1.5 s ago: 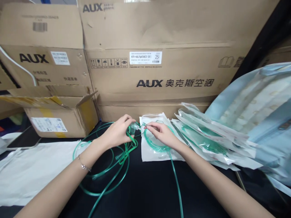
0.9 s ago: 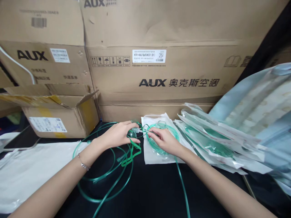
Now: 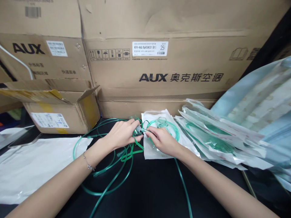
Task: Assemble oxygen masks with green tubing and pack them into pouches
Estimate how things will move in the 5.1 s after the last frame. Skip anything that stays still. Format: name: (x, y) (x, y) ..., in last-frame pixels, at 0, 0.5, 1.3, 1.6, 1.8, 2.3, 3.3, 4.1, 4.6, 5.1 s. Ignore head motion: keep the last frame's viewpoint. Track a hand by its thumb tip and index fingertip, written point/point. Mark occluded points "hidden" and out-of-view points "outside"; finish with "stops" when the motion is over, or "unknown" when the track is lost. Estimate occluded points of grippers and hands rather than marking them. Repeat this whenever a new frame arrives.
clear oxygen mask with green strap: (137, 130) (137, 132) (140, 132) (144, 108) (146, 107) (130, 113) (112, 104) (114, 106) (111, 106) (111, 106)
green oxygen tubing: (183, 180) (181, 179) (180, 182) (177, 180) (178, 181) (176, 184) (124, 197) (132, 191) (145, 187) (146, 170)
left hand: (142, 135)/(137, 128) (143, 136)/(139, 129) (145, 136)/(141, 128) (131, 120)/(130, 100) (130, 114)/(131, 107) (137, 113)/(132, 107) (120, 107)/(112, 100) (123, 108)/(117, 103) (120, 107)/(114, 102) (119, 107)/(113, 103)
right hand: (145, 132)/(150, 139) (145, 133)/(149, 140) (144, 130)/(149, 137) (156, 115)/(156, 122) (158, 114)/(157, 120) (151, 123)/(147, 121) (127, 185)/(126, 178) (138, 152)/(132, 156) (134, 137)/(129, 132) (129, 130)/(126, 130)

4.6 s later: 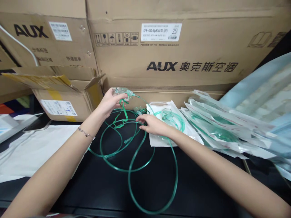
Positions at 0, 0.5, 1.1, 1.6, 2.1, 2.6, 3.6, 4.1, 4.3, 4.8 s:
clear oxygen mask with green strap: (121, 94) (120, 95) (118, 103) (126, 127) (120, 119) (102, 110) (104, 117) (109, 132) (117, 138) (108, 145)
green oxygen tubing: (152, 170) (152, 156) (149, 155) (156, 161) (153, 162) (140, 143) (160, 146) (152, 155) (149, 164) (151, 171)
left hand: (129, 95)/(123, 90) (127, 96)/(122, 92) (125, 105)/(118, 95) (126, 136)/(133, 120) (126, 115)/(127, 118) (106, 99)/(108, 97) (114, 108)/(115, 109) (125, 124)/(128, 124) (135, 126)/(136, 128) (132, 131)/(133, 133)
right hand: (141, 126)/(136, 121) (135, 120)/(133, 120) (137, 115)/(137, 116) (141, 119)/(138, 120) (143, 118)/(138, 113) (142, 118)/(141, 119) (161, 126)/(155, 118) (156, 119)/(153, 118) (150, 126)/(148, 121) (156, 150)/(145, 140)

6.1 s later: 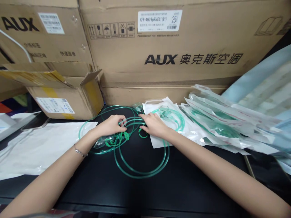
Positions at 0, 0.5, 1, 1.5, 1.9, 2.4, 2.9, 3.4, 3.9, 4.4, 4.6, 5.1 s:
clear oxygen mask with green strap: (103, 142) (103, 142) (104, 140) (106, 139) (100, 134) (108, 143) (107, 145) (109, 145) (108, 140) (113, 145) (111, 139) (114, 152)
green oxygen tubing: (142, 148) (142, 144) (140, 140) (140, 138) (140, 132) (149, 160) (147, 163) (146, 164) (150, 162) (154, 166) (158, 164) (151, 177)
left hand: (128, 129)/(125, 127) (126, 126)/(125, 125) (125, 124)/(124, 123) (124, 124)/(122, 122) (124, 113)/(120, 113) (140, 131)/(136, 134) (137, 136)/(137, 133) (138, 134)/(140, 130) (135, 130)/(138, 127) (131, 122)/(135, 118) (124, 118)/(127, 113) (130, 127)/(133, 121)
right hand: (141, 126)/(139, 116) (139, 122)/(137, 117) (136, 119)/(133, 114) (137, 115)/(134, 112) (131, 105)/(132, 105) (154, 136)/(146, 123) (158, 141)/(151, 124) (154, 141)/(152, 128) (169, 138)/(160, 128) (173, 139)/(166, 130) (178, 140)/(170, 131) (189, 165)/(171, 148)

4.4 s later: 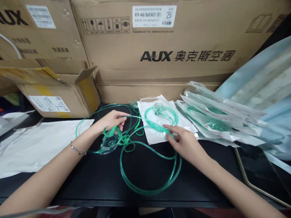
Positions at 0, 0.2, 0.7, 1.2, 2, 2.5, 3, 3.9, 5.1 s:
clear oxygen mask with green strap: (110, 142) (108, 136) (111, 148) (111, 147) (108, 146) (110, 148) (114, 143) (109, 136) (115, 147)
green oxygen tubing: (150, 160) (154, 158) (148, 171) (147, 173) (146, 170) (146, 170) (146, 171) (164, 153) (157, 159)
left hand: (127, 119)/(131, 115) (120, 115)/(124, 110) (127, 124)/(130, 118) (131, 124)/(133, 122) (137, 135)/(137, 130) (133, 125)/(135, 122) (132, 123)/(133, 123) (120, 117)/(116, 119) (147, 119)/(147, 118)
right hand: (168, 134)/(162, 126) (173, 135)/(166, 127) (181, 157)/(166, 142) (165, 158)/(156, 155) (150, 134)/(151, 136) (150, 136)/(148, 135) (151, 129)/(153, 125) (168, 117)/(165, 110) (157, 119)/(153, 114)

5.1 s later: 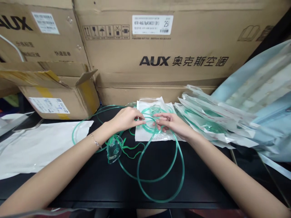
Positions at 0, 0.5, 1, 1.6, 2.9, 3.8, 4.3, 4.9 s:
green oxygen tubing: (155, 160) (154, 154) (156, 144) (159, 156) (163, 158) (168, 171) (160, 171) (161, 163)
left hand: (145, 121)/(145, 120) (135, 115)/(136, 115) unknown
right hand: (155, 121)/(151, 116) (159, 124)/(151, 125) (165, 126)/(159, 129) (158, 118)/(155, 110) (152, 129)/(145, 132) (138, 158)/(135, 154) (128, 153)/(132, 147) (144, 159)/(131, 155)

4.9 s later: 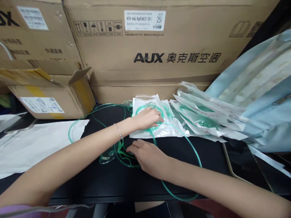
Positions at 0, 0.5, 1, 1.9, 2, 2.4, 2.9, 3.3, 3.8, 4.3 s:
clear oxygen mask with green strap: (108, 154) (108, 154) (109, 148) (112, 149) (111, 150) (111, 153) (111, 153) (111, 153) (103, 141) (104, 137)
green oxygen tubing: (157, 157) (143, 155) (149, 151) (145, 168) (147, 168) (146, 162) (152, 163) (152, 160) (155, 172) (157, 148)
left hand: (158, 123)/(163, 123) (150, 112)/(154, 113) (135, 105)/(139, 106) (140, 133)/(142, 133) (141, 135)/(144, 136) (141, 143)/(145, 144) (142, 142)/(140, 142) (138, 152)/(141, 148) (143, 146)/(144, 144) (137, 133)/(138, 129)
right hand: (140, 155)/(128, 152) (147, 156)/(144, 163) (144, 149)/(143, 134) (154, 150)/(148, 147) (151, 149)/(146, 149) (150, 153)/(142, 151) (151, 159)/(140, 160) (152, 160)/(144, 159) (147, 155)/(141, 147) (139, 161)/(137, 154)

